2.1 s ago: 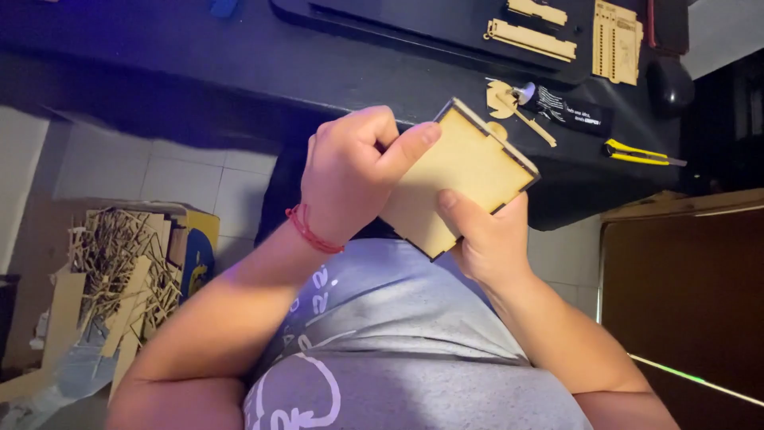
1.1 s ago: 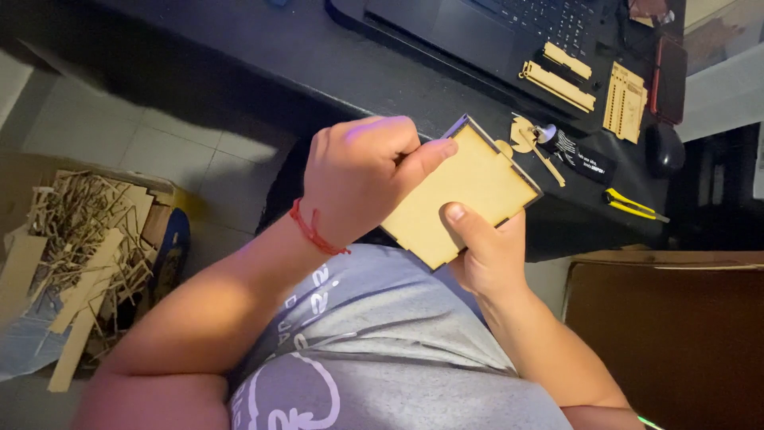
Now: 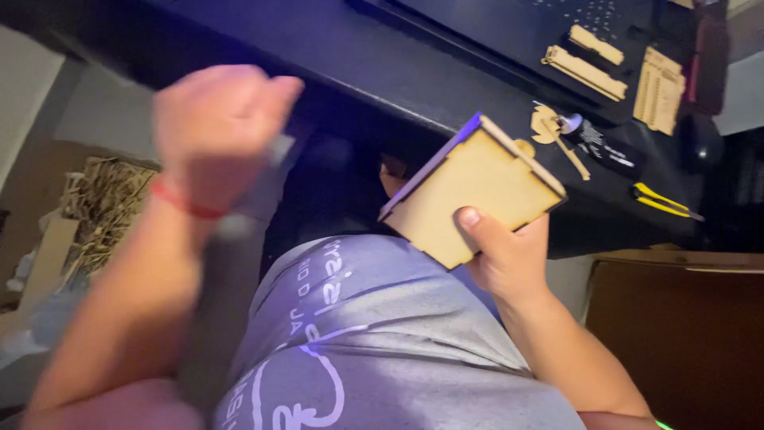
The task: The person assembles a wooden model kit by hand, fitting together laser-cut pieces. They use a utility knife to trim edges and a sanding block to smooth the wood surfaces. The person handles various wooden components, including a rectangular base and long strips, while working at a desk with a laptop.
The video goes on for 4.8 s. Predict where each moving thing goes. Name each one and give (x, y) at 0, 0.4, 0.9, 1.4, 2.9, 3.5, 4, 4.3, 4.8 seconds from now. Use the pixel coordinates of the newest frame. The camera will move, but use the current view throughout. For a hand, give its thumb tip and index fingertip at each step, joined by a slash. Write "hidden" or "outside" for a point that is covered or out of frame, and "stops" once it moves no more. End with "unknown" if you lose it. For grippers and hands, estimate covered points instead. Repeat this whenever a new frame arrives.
laser-cut wooden box: (470, 193) (478, 182) (473, 255) (477, 269) (468, 270) (459, 256) (459, 248) stops
left hand: (288, 78)/(253, 126) (170, 223)/(171, 223) (469, 221)/(482, 192) (482, 239)/(488, 210) (467, 241)/(492, 213) (458, 228)/(482, 204) (465, 224)/(489, 196) (475, 223)/(494, 196) (461, 216)/(485, 186)
right hand: (465, 209)/(480, 165) (483, 196)/(469, 147) (499, 241)/(539, 183) (514, 249)/(530, 231) (540, 257)/(515, 228) (523, 239)/(505, 219) (514, 227)/(506, 217) (497, 213)/(512, 220) (541, 229)/(512, 208)

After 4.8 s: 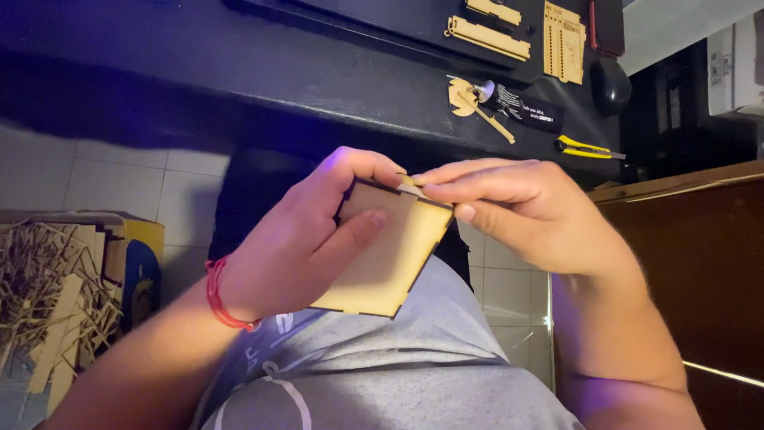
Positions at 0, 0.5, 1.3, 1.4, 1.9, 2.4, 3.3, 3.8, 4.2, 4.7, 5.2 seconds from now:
laser-cut wooden box: (382, 248) (386, 230) (397, 130) (397, 134) (413, 137) (403, 188) (410, 196) (406, 196) (404, 197) (403, 193) (421, 199)
left hand: (377, 217)/(396, 180) (381, 183)/(382, 157) (354, 108)/(336, 73) (361, 111)/(340, 69) (374, 133)/(336, 98) (380, 171)/(354, 124) (387, 184)/(356, 152) (384, 186)/(353, 152) (381, 185)/(361, 155) (377, 179)/(360, 153) (399, 214)/(377, 181)
right hand: (460, 212)/(428, 196) (537, 200)/(523, 239) (457, 206)/(479, 150) (468, 204)/(480, 152) (448, 197)/(503, 136) (453, 196)/(473, 119) (480, 183)/(483, 142) (493, 154)/(474, 140) (480, 167)/(474, 141) (471, 172)/(464, 135) (468, 153)/(470, 153)

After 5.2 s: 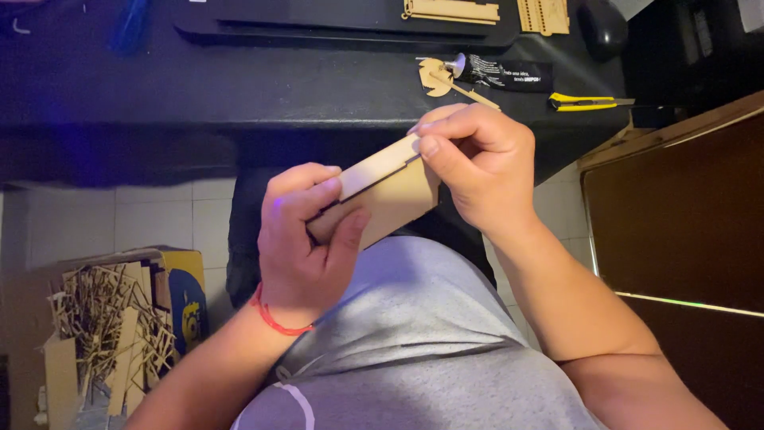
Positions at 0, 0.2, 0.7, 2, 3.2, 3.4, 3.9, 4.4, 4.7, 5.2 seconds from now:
laser-cut wooden box: (380, 193) (387, 192) (395, 194) (385, 181) (381, 221) (398, 227) (391, 273) (382, 274) (488, 259) (458, 244)
left hand: (358, 213)/(330, 185) (369, 210)/(344, 182) (388, 222)/(356, 171) (374, 261)/(353, 181) (365, 259)/(359, 202) (383, 257)/(379, 199) (375, 246)/(415, 207) (375, 225)/(405, 207) (450, 311)/(450, 208) (312, 311)/(364, 134)
right hand: (421, 138)/(424, 138) (401, 163)/(430, 138) (406, 198)/(406, 165) (460, 171)/(365, 150) (409, 191)/(409, 203) (429, 261)/(457, 176) (473, 224)/(447, 214) (450, 207)/(428, 209) (491, 179)/(454, 164) (464, 211)/(440, 142)

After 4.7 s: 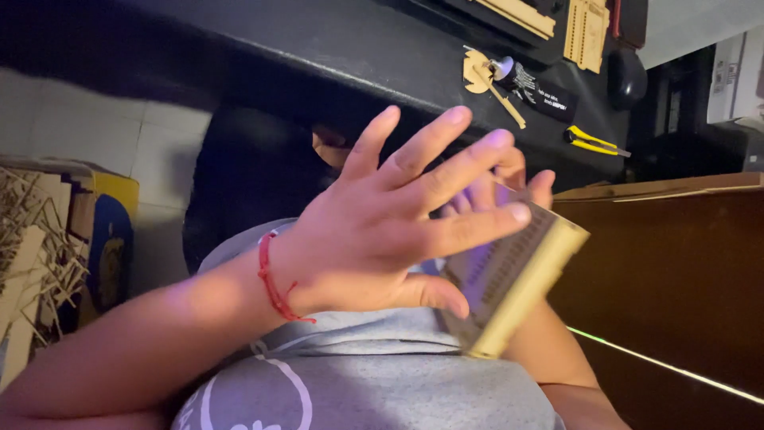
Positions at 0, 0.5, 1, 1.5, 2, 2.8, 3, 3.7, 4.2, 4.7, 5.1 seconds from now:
laser-cut wooden box: (511, 272) (502, 252) (531, 310) (491, 210) (459, 177) (450, 217) (435, 241) (416, 270) (419, 276) (416, 285) (407, 277)
left hand: (481, 320)/(517, 214) (413, 303)/(491, 107) (438, 279)/(517, 122) (408, 296)/(475, 141) (447, 244)/(480, 217) (458, 205)/(461, 152) (424, 195)/(436, 164) (419, 235)/(428, 204) (407, 242)/(427, 210) (416, 258)/(443, 249) (417, 330)/(446, 230)
right hand: (534, 193)/(503, 168) (510, 219)/(522, 141) (495, 243)/(408, 156) (558, 93)/(574, 25) (534, 126)/(483, 51) (507, 190)/(448, 101) (481, 221)/(434, 158) (446, 288)/(373, 252) (448, 286)/(369, 241) (417, 320)/(359, 243) (425, 342)/(377, 223)

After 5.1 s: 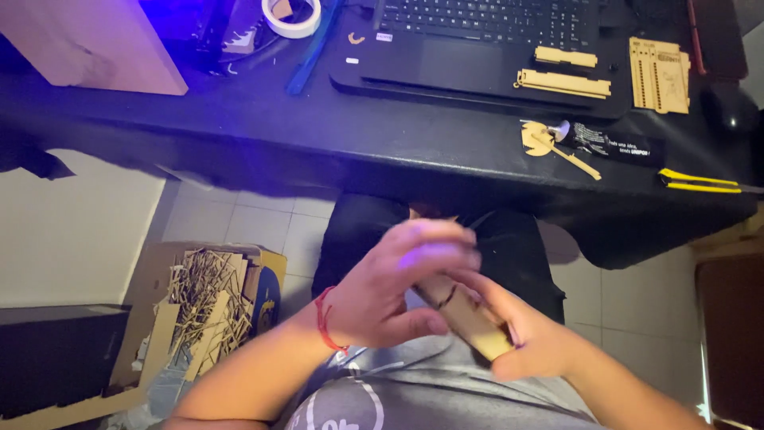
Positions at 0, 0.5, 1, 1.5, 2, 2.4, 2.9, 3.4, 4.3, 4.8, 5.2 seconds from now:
laser-cut wooden box: (460, 308) (450, 276) (437, 236) (433, 198) (411, 104) outside outside outside outside outside outside
left hand: (442, 329)/(475, 263) (458, 299)/(463, 235) (405, 233)/(422, 200) (400, 220)/(416, 149) (402, 151)/(397, 94) outside outside outside outside outside outside
right hand: (487, 374)/(449, 272) (457, 344)/(451, 255) (472, 273)/(424, 229) (465, 182)/(431, 210) (504, 154)/(478, 117) (441, 164)/(433, 153) (447, 139)/(436, 131) stops

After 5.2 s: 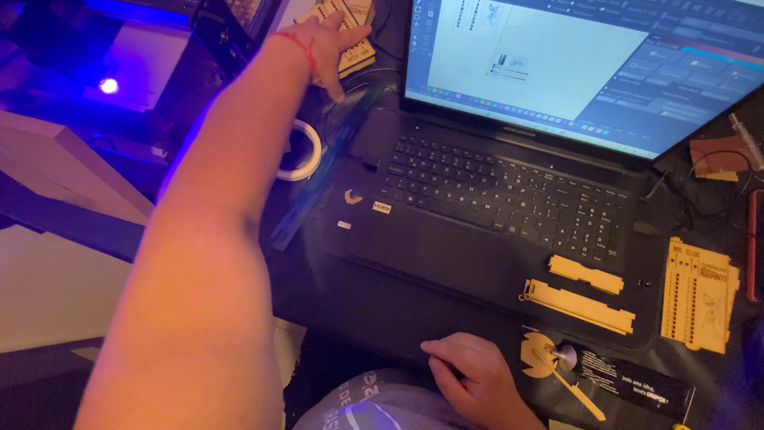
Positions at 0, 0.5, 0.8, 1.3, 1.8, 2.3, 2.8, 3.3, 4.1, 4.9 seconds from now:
laser-cut wooden box: (341, 36) (339, 25) (341, 24) (345, 22) (345, 19) (345, 17) (340, 30) (340, 30) hidden hidden
left hand: (336, 106)/(368, 28) (303, 56)/(361, 40) (315, 54)/(359, 40) (317, 42)/(353, 24) (360, 72)/(342, 10) (363, 51)/(342, 13) (366, 49)/outside outside/(418, 394) (401, 380)/(380, 380) (407, 320)/(401, 329)
right hand: (431, 359)/(422, 349) (432, 360)/(423, 349) (432, 359)/(422, 347) (432, 360)/(422, 348) (431, 362)/(422, 348) (431, 362)/(421, 351) (431, 358)/(422, 347) (423, 406)/(415, 348) (700, 428)/(701, 395) (663, 342)/(703, 305)

